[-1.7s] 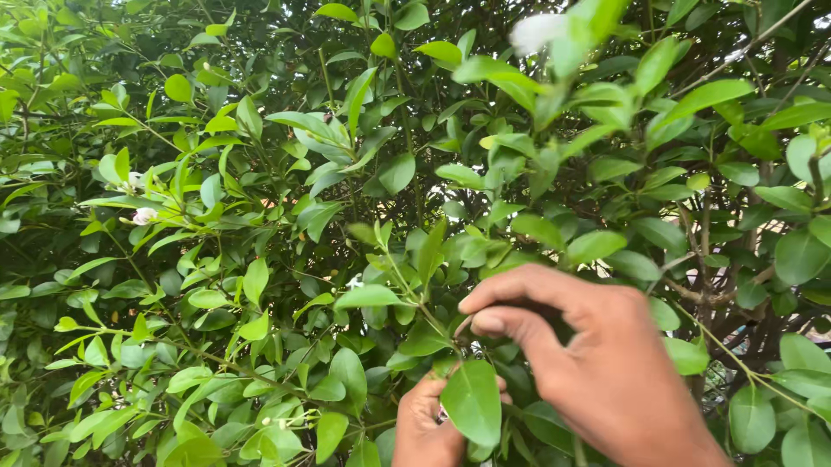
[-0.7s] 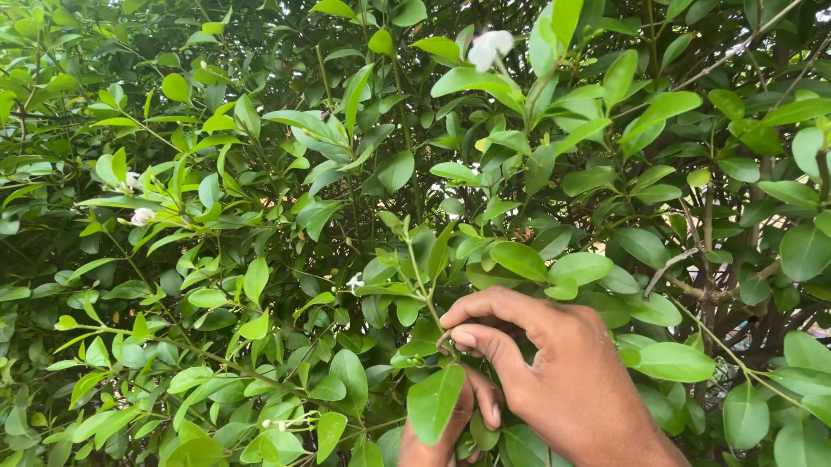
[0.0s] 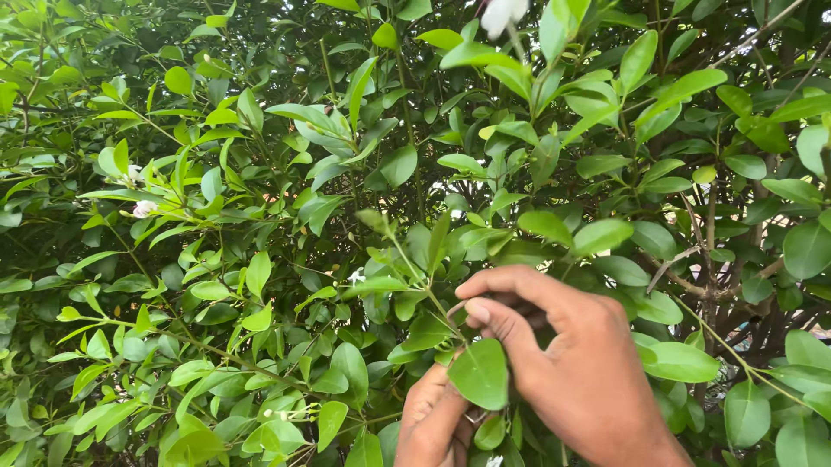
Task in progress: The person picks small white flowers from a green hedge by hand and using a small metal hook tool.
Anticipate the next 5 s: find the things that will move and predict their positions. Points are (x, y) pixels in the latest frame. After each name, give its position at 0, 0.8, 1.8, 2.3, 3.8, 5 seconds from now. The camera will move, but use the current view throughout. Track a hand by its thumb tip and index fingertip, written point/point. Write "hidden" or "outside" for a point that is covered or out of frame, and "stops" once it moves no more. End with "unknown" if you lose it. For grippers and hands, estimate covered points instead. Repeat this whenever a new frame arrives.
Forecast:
small metal hook tool: (454, 310) (448, 321) hidden hidden (489, 343) (486, 352)
leafy green sprig: (432, 298) (411, 314) (419, 330) (422, 337) (401, 289) (394, 296)
left hand: (462, 371)/(485, 351) (445, 366)/(449, 336) (468, 364)/(465, 340) (480, 384)/(484, 366) (432, 364)/(440, 317) (354, 356)/(365, 344)
right hand: (476, 312)/(468, 291) (476, 321)/(464, 306) (485, 326)/(471, 306) (481, 363)/(467, 335) (464, 353)/(463, 333) (474, 359)/(470, 353)

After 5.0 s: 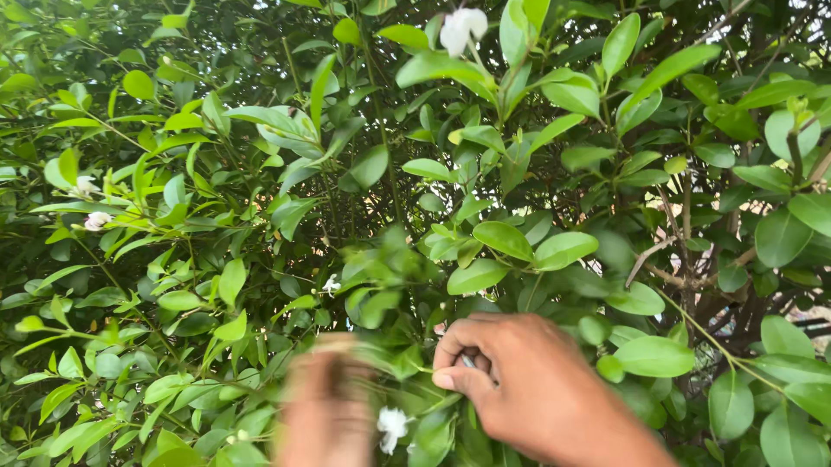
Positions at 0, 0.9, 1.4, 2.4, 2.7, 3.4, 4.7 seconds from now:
small metal hook tool: (467, 361) (486, 379) (506, 370) (421, 377) hidden hidden hidden
leafy green sprig: (377, 305) (352, 406) hidden hidden hidden hidden hidden
left hand: (336, 368)/(348, 355) (317, 359)/(344, 351) (419, 362)/(422, 354) (360, 354)/(349, 326) (360, 348)/(338, 313) (301, 402)/(297, 386) (356, 440)/(352, 413)
right hand: (456, 368)/(452, 362) (445, 324)/(445, 312) (470, 320)/(458, 308) (445, 352)/(426, 336) (353, 427)/(329, 417) (381, 380)/(362, 368) (394, 403)/(389, 392)

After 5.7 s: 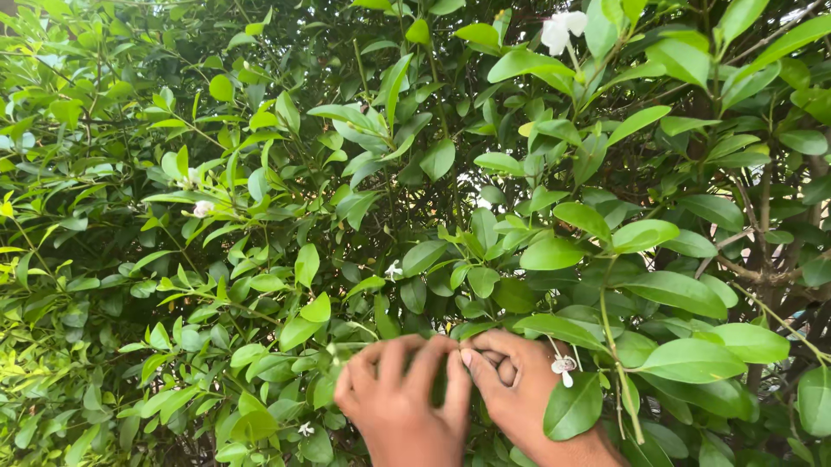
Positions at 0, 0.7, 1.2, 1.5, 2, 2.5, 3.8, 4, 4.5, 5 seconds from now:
thin stem with leaves and white buds: hidden hidden hidden hidden hidden hidden (460, 367) (446, 364) (475, 390) (478, 382)
left hand: (454, 358)/(441, 341) (441, 367)/(444, 351) (474, 376)/(474, 361) (476, 375)/(475, 361) (470, 369)/(452, 313) (463, 399)/(440, 314) (452, 370)/(409, 294) (460, 382)/(429, 292) (469, 376)/(444, 318) (454, 353)/(396, 308)
right hand: (466, 357)/(470, 353) (480, 375)/(476, 361) (493, 366)/(492, 366) (496, 366)/(494, 373) (510, 368)/(491, 358) (490, 376)/(489, 375) (502, 372)/(491, 370) (495, 372)/(489, 373) (493, 372)/(493, 371) (505, 362)/(498, 366)

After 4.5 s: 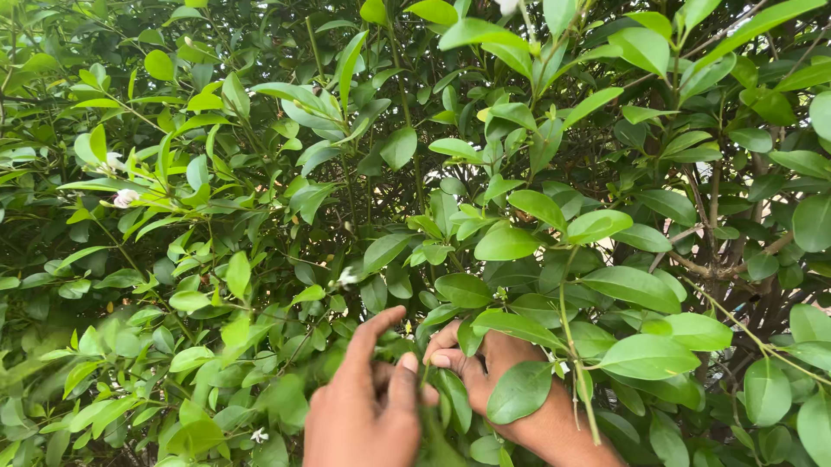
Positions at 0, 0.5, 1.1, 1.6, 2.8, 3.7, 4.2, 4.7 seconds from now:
thin stem with leaves and white buds: (418, 376) (421, 369) (417, 382) (382, 319) (390, 335) (399, 362) (403, 359) (407, 356)
left hand: (411, 362)/(390, 305) (397, 340)/(342, 295) (349, 327)/(325, 298) (280, 332)/(334, 289) (383, 373)/(288, 260) (407, 366)/(394, 337) (406, 353)/(401, 345) (402, 357)/(400, 345)
right hand: (437, 359)/(438, 357) (448, 349)/(443, 352) (440, 352)/(436, 349) (446, 353)/(434, 341) (429, 353)/(435, 347) (429, 353)/(427, 344) (430, 354)/(429, 348) (431, 351)/(436, 346)

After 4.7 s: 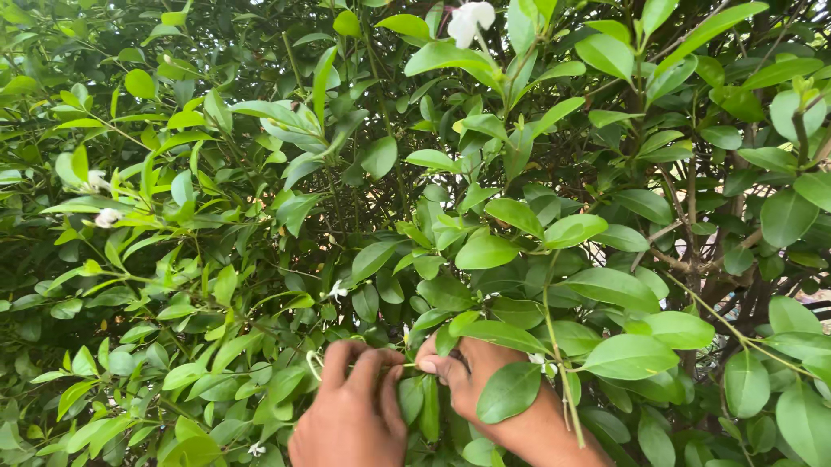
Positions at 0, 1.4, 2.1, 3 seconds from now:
thin stem with leaves and white buds: (403, 366) (416, 379) (393, 359) (404, 380)
left hand: (397, 368)/(395, 355) (412, 379)/(409, 369) (398, 369)/(333, 284) (374, 348)/(311, 303)
right hand: (427, 360)/(431, 355) (425, 369)/(423, 363) stops

